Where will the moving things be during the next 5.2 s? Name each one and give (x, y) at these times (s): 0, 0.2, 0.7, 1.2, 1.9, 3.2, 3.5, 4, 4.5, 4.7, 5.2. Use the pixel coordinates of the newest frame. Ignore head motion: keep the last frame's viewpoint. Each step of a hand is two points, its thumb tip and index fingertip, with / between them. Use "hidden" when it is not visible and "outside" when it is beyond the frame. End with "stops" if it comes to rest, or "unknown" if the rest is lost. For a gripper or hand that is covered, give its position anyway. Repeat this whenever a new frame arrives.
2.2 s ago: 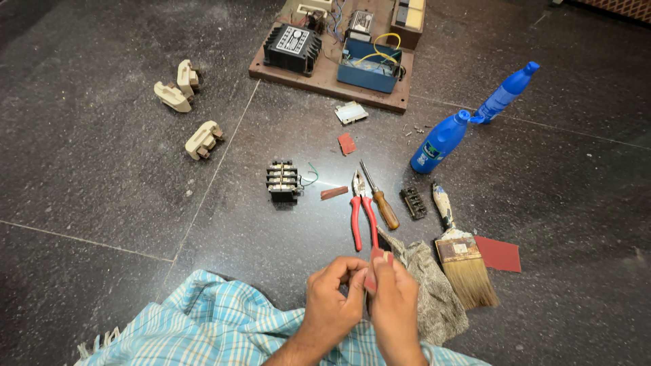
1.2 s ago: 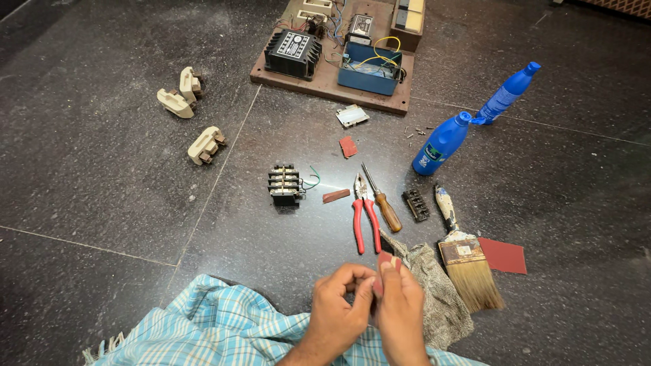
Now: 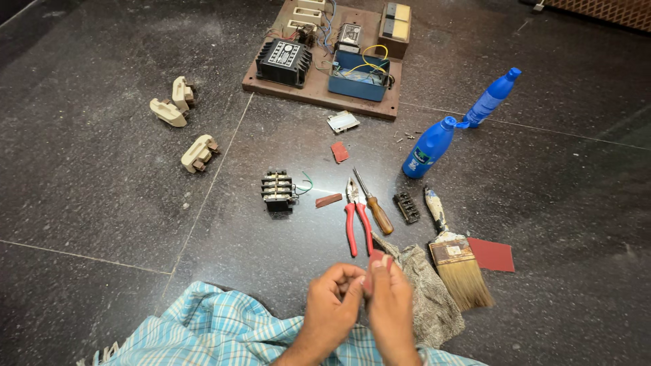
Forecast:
folded red sandpaper: (373, 270) (377, 266) (372, 274) (372, 279) (371, 275) (370, 274) (370, 279) (369, 275) (369, 278) (383, 256) (391, 290)
left hand: (362, 282)/(366, 281) (365, 283)/(368, 282) (359, 275)/(363, 274) (361, 275)/(363, 274) (359, 274)/(361, 272) (360, 275)/(363, 272) (362, 277)/(365, 277) (359, 274)/(362, 272) (359, 275)/(362, 272) (374, 290)/(378, 288) (367, 279)/(371, 275)
right hand: (378, 261)/(368, 276) (382, 260)/(371, 271) (375, 264)/(362, 272) (378, 273)/(363, 268) (378, 269)/(365, 276) (379, 271)/(365, 268) (377, 273)/(363, 279) (375, 267)/(362, 277) (378, 272)/(363, 277) (388, 249)/(381, 262) (393, 286)/(392, 258)

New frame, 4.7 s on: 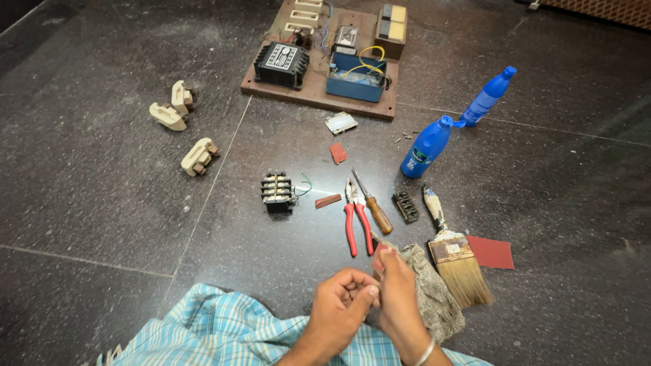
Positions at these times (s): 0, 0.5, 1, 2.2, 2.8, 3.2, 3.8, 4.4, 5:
folded red sandpaper: (380, 256) (389, 290) (389, 290) (460, 246) (439, 238) (423, 250) (392, 277) (383, 278) (392, 276)
tiny metal contact piece: hidden (372, 283) (375, 287) hidden hidden (374, 255) (373, 267) (368, 269) (379, 267)
left hand: (372, 290)/(375, 288) (364, 279)/(368, 275) (366, 282)/(372, 277) (359, 286)/(356, 284) (369, 262)/(369, 262) (367, 250)/(370, 258) (362, 265)/(366, 275) (361, 265)/(364, 272) (374, 270)/(381, 260)
right hand: (386, 249)/(379, 262) (390, 286)/(389, 259) (389, 280)/(380, 272) (465, 236)/(462, 234) (440, 228)/(434, 225) (424, 237)/(419, 236) (389, 270)/(382, 257) (376, 272)/(373, 263) (386, 265)/(381, 263)

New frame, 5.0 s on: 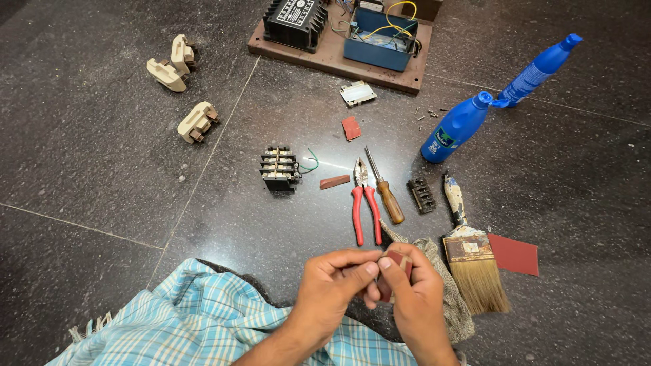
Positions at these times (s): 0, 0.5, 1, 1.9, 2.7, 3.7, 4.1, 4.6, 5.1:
folded red sandpaper: (393, 274) (394, 278) (405, 285) (403, 279) (396, 284) (390, 269) (384, 289) (376, 286) (376, 272)
left hand: (372, 268)/(382, 257) (372, 260)/(380, 259) (383, 273)/(383, 265) (381, 269)/(380, 261) (385, 275)/(380, 265) (383, 289)/(389, 279) (374, 277)/(378, 264) (368, 266)/(367, 250) (369, 275)/(371, 260)
right hand: (386, 262)/(382, 258) (408, 259)/(385, 249) (424, 266)/(417, 251) (418, 262)/(421, 248) (401, 259)/(391, 251) (393, 247)/(386, 242) (390, 267)/(380, 259) (383, 264)/(374, 257) (381, 250)/(374, 245)

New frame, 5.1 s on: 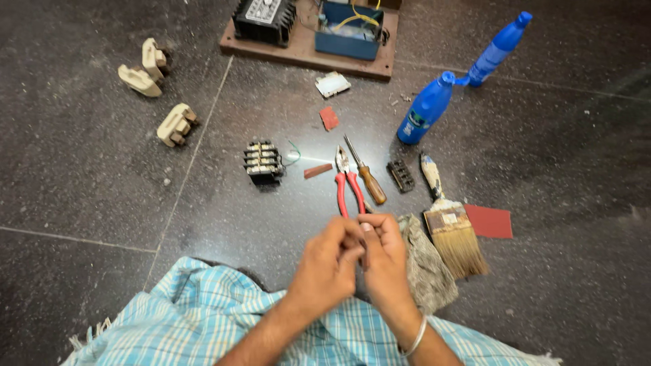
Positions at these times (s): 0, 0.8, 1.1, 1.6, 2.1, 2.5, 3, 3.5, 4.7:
folded red sandpaper: (363, 247) (369, 251) (373, 252) (364, 260) (367, 258) (364, 259) (387, 261) (361, 266) (366, 241)
tiny metal contact piece: hidden hidden hidden hidden hidden hidden (346, 238) (368, 241) (373, 235)
left hand: (356, 248)/(356, 234) (361, 255)/(360, 239) (366, 257)/(366, 241) (350, 241)/(352, 227) (356, 252)/(356, 234) (347, 233)/(345, 217) (338, 239)/(336, 224) (362, 240)/(358, 229) (365, 251)/(354, 251)
right hand: (366, 227)/(359, 223) (371, 225)/(365, 222) (376, 225)/(369, 221) (367, 236)/(361, 233) (370, 234)/(361, 233) (365, 238)/(358, 236) (403, 238)/(393, 232) (371, 250)/(367, 237) (376, 237)/(378, 230)

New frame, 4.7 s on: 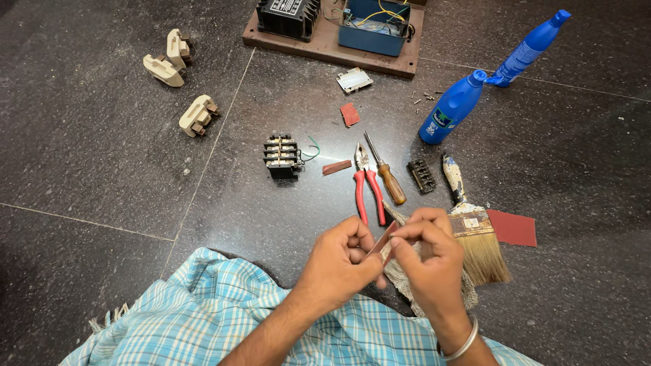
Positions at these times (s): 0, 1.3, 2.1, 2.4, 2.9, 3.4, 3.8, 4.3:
folded red sandpaper: (382, 244) (379, 236) (379, 239) (384, 240) (381, 237) (380, 238) (379, 239) (359, 222)
tiny metal contact piece: (390, 239) hidden hidden (397, 224) hidden hidden hidden (436, 239)
left hand: (381, 255)/(370, 254) (369, 257)/(385, 221) (375, 258)/(387, 224) (373, 262)/(386, 230) (373, 256)/(387, 224) (374, 256)/(387, 223) (369, 253)/(387, 221) (347, 235)/(364, 211)
right hand: (393, 241)/(395, 233) (384, 238)/(388, 232) (385, 236)/(392, 228) (398, 228)/(405, 221) (389, 234)/(396, 227) (384, 244)/(392, 236) (379, 251)/(385, 243) (443, 242)/(436, 248)

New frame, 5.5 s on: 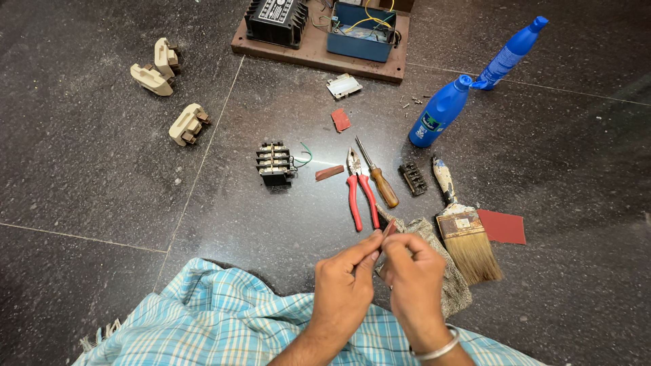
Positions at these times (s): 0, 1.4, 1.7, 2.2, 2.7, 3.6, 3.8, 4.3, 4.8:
folded red sandpaper: (384, 239) (384, 243) (388, 242) (345, 267) (369, 283) (374, 278) (396, 265) (377, 269) (374, 268)
tiny metal contact piece: hidden (379, 252) (392, 251) (420, 249) (396, 253) (359, 235) (358, 239) (377, 239) (370, 239)
left hand: (372, 252)/(379, 233) (371, 253)/(378, 235) (374, 254)/(379, 238) (340, 236)/(348, 251) (388, 258)/(387, 249) (353, 236)/(363, 243) (354, 233)/(363, 248) (376, 246)/(385, 257) (370, 242)/(373, 258)
right hand: (391, 241)/(385, 243) (385, 248)/(379, 250) (392, 244)/(384, 245) (426, 247)/(418, 256) (405, 253)/(396, 259) (364, 273)/(372, 259) (430, 252)/(417, 246) (392, 239)/(395, 232) (390, 240)/(393, 238)

